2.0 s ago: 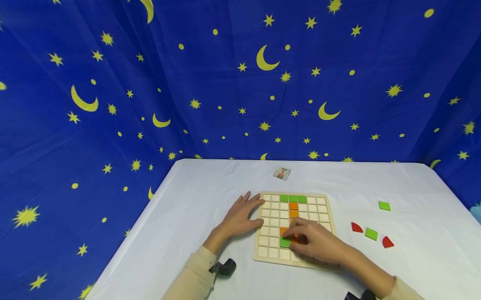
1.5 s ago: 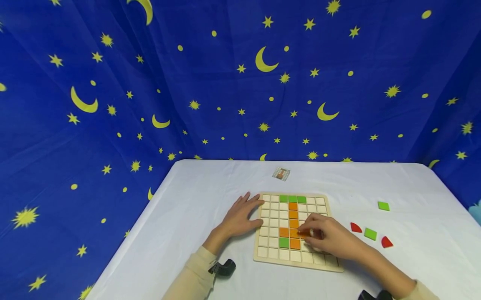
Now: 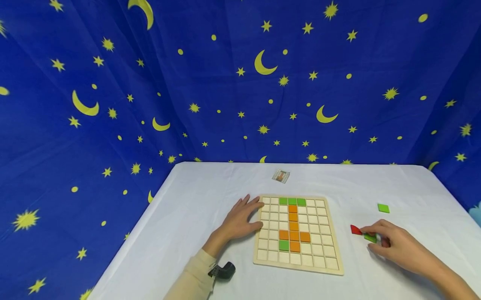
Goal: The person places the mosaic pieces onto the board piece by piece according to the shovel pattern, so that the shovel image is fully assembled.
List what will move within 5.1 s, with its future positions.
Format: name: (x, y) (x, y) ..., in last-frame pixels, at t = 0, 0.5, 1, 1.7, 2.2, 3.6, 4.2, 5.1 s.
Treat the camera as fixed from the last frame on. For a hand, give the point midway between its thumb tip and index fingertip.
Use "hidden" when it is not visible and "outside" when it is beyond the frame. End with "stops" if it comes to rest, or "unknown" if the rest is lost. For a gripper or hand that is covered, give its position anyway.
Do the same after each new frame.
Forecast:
green square tile: (371, 238) (371, 236) (371, 236) (364, 237) (355, 232) (324, 235) (311, 241) (306, 247)
right hand: (361, 239) (366, 238) (366, 238) (359, 236) (352, 233) (321, 236) (307, 242) (303, 249)

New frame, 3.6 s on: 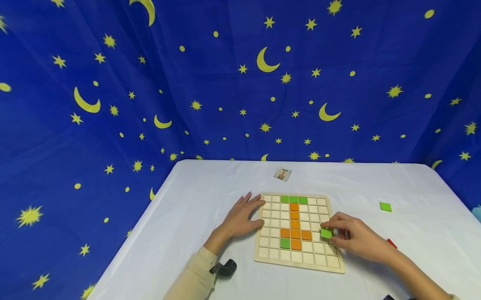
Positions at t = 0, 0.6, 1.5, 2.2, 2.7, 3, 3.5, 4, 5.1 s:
green square tile: (326, 233) (313, 239) (307, 246) stops
right hand: (323, 234) (309, 241) (305, 247) (307, 244) (311, 241) (319, 238) (334, 230) (347, 223) (377, 213)

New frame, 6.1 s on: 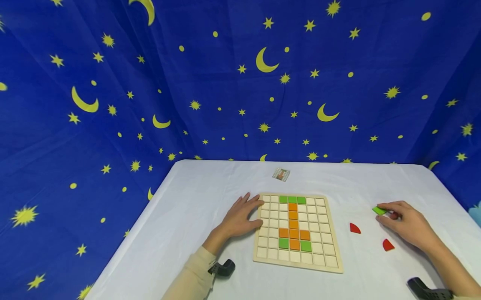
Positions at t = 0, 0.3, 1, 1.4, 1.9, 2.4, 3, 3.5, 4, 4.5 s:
green square tile: (379, 211) (379, 212) (375, 216) (365, 218) (352, 219) (341, 225) (330, 234) (318, 240) (306, 245) (297, 253)
right hand: (376, 213) (378, 214) (371, 217) (362, 218) (348, 219) (339, 225) (328, 233) (314, 242) (303, 246) (293, 256)

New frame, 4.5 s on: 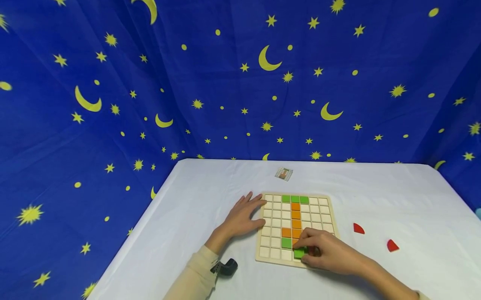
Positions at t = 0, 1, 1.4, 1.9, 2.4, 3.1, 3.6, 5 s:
red quarter-circle tile: (358, 228) (358, 228) (358, 228) (358, 228) (357, 229) (356, 229) (353, 233) (345, 237)
right hand: (295, 256) (294, 259) (298, 254) (315, 239) (338, 232) (352, 231) (346, 235) (341, 238)

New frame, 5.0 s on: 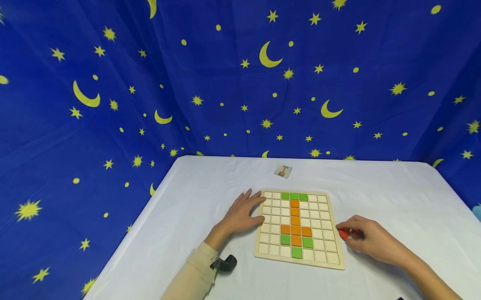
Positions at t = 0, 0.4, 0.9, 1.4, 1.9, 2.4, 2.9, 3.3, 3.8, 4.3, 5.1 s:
red quarter-circle tile: (343, 234) (335, 234) (323, 238) (309, 240) (297, 245) (289, 249) stops
right hand: (340, 235) (330, 234) (317, 239) (303, 240) (292, 246) (284, 251) (282, 254) (282, 255) (286, 251) (308, 243) (336, 239)

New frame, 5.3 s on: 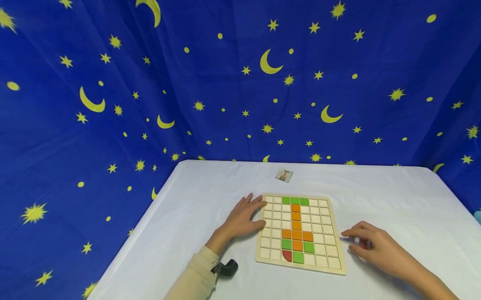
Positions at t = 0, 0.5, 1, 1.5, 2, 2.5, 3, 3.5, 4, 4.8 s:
red quarter-circle tile: (391, 246) (391, 246) (391, 246) (391, 246) (392, 242) (386, 246) (383, 247) (373, 249) (365, 249) (343, 248)
right hand: (343, 242) (358, 240) (369, 241) (382, 243) (389, 245) (380, 249) (378, 250) (368, 251) (359, 252) (337, 249)

